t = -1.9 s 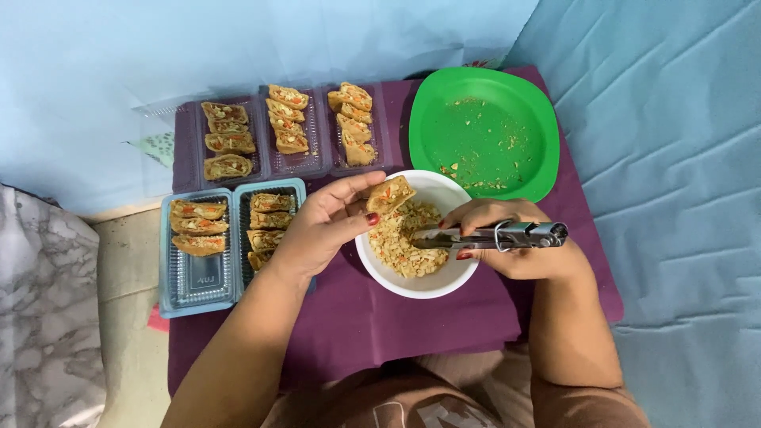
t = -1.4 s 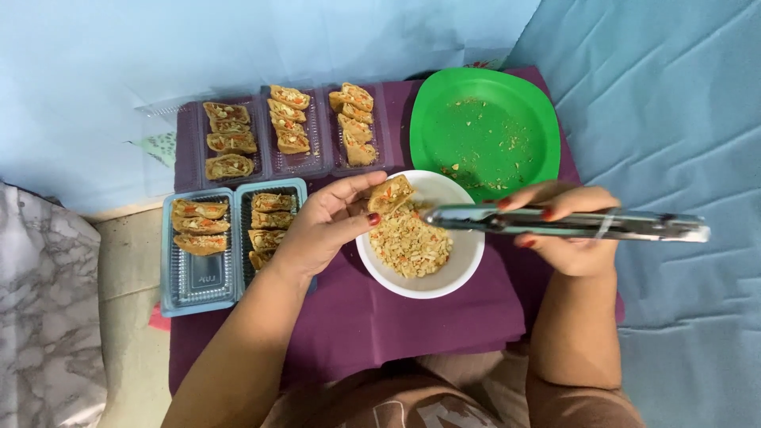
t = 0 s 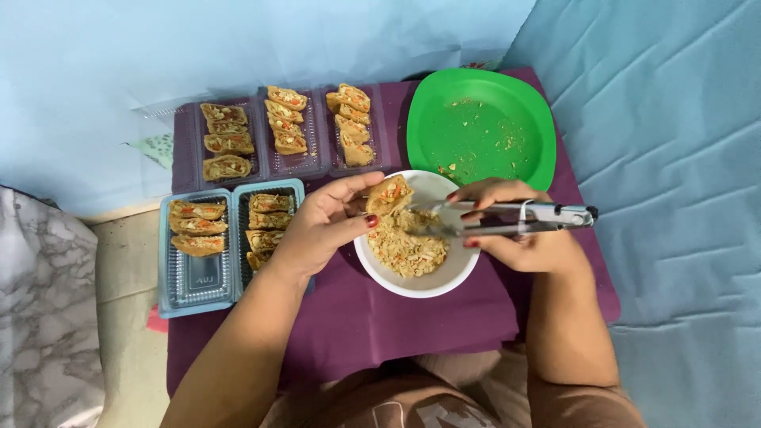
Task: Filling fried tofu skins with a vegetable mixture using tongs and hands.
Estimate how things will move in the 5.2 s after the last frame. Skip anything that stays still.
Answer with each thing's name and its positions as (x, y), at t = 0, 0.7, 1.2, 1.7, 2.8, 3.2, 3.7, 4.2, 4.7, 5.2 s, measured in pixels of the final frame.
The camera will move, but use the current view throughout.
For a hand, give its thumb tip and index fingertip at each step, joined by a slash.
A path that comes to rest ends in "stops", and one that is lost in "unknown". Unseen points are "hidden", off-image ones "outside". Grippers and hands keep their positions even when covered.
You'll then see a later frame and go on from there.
metal tongs: (502, 219) (482, 240) (495, 210) (510, 226) (547, 223) (548, 219) (524, 218) (482, 230) (541, 213) (523, 218)
left hand: (376, 225)/(378, 178) (375, 223)/(379, 177) (376, 224)/(378, 178) (377, 225)/(379, 179) (375, 223)/(384, 179) (376, 223)/(385, 180) (367, 208)/(376, 172) (374, 214)/(379, 173) (376, 221)/(379, 170) (378, 229)/(381, 178)
right hand: (459, 242)/(472, 212) (442, 269)/(450, 235) (458, 225)/(476, 201) (467, 237)/(483, 224) (514, 235)/(543, 219) (518, 232)/(552, 213) (476, 243)/(493, 210) (446, 244)/(455, 232) (491, 227)/(515, 209) (486, 232)/(525, 215)

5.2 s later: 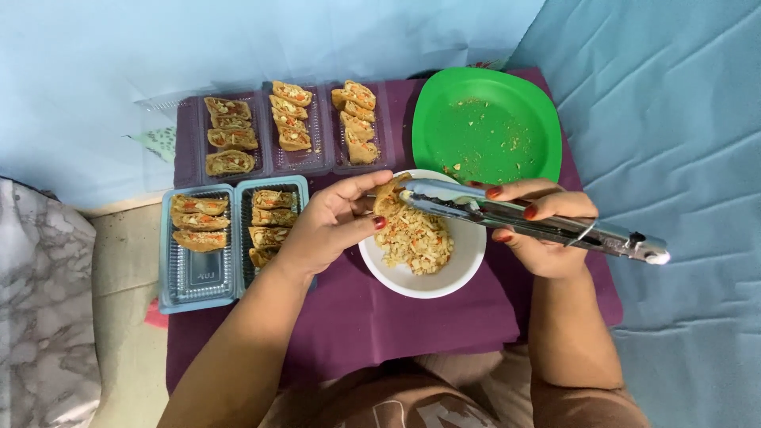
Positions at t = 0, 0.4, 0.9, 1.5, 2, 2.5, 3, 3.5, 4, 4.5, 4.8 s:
metal tongs: (530, 220) (564, 205) (556, 202) (552, 207) (546, 217) (555, 204) (528, 205) (498, 221) (497, 225) (509, 223) (574, 205)
fried tofu skin pocket: (390, 195) (384, 188) (391, 194) (396, 200) (392, 210) (387, 209) (385, 196) (396, 211) (390, 200) stops
left hand: (383, 228)/(387, 176) (376, 222)/(378, 160) (381, 232)/(379, 175) (388, 239)/(386, 180) (393, 255)/(393, 182) (395, 239)/(385, 177) (390, 233)/(380, 168) (391, 253)/(391, 183) (389, 239)/(385, 173) (386, 234)/(373, 167) (391, 231)/(383, 174)
right hand: (492, 233)/(533, 217) (523, 231)/(558, 190) (526, 225)/(561, 185) (523, 229)/(559, 191) (513, 238)/(549, 203) (518, 230)/(552, 187) (485, 231)/(505, 193) (463, 252)/(467, 219) (463, 252)/(468, 221) (470, 238)/(481, 224) (546, 222)/(575, 196)

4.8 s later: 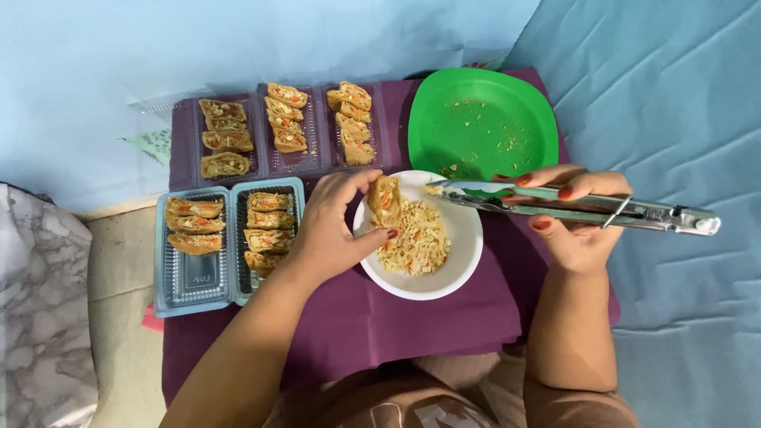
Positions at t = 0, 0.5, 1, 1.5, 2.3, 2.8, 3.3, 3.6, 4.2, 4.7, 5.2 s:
metal tongs: (568, 206) (553, 212) (548, 208) (529, 212) (493, 223) (493, 224) (532, 216) (544, 213) (516, 232) (519, 232) (541, 225)
fried tofu skin pocket: (384, 201) (394, 211) (396, 215) (387, 204) (382, 194) (380, 194) (389, 206) (390, 205) (387, 202) (386, 203) (398, 215)
left hand: (386, 232)/(378, 175) (389, 243)/(387, 184) (391, 247)/(387, 186) (381, 226)/(391, 180) (381, 227)/(370, 167) (380, 229)/(369, 166) (392, 234)/(383, 179) (391, 236)/(384, 179) (390, 231)/(378, 175) (388, 232)/(380, 175) (396, 247)/(393, 187)
right hand: (541, 222)/(570, 196) (517, 224)/(553, 201) (512, 223)/(547, 195) (482, 234)/(499, 204) (455, 236)/(469, 222) (451, 234)/(466, 226) (492, 229)/(527, 210) (508, 227)/(540, 204) (480, 251)/(487, 234) (478, 251)/(486, 236) (500, 242)/(529, 227)

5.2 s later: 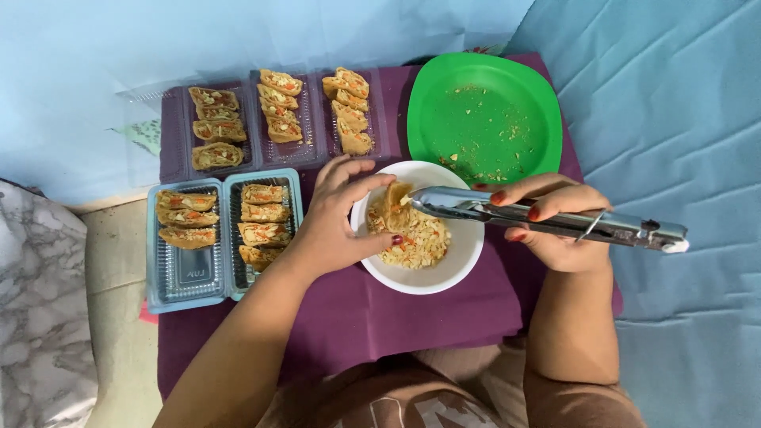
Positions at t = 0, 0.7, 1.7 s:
metal tongs: (545, 218) (538, 222) (500, 225)
right hand: (502, 235)/(533, 220) (495, 241)/(521, 228) (458, 250)/(470, 226)

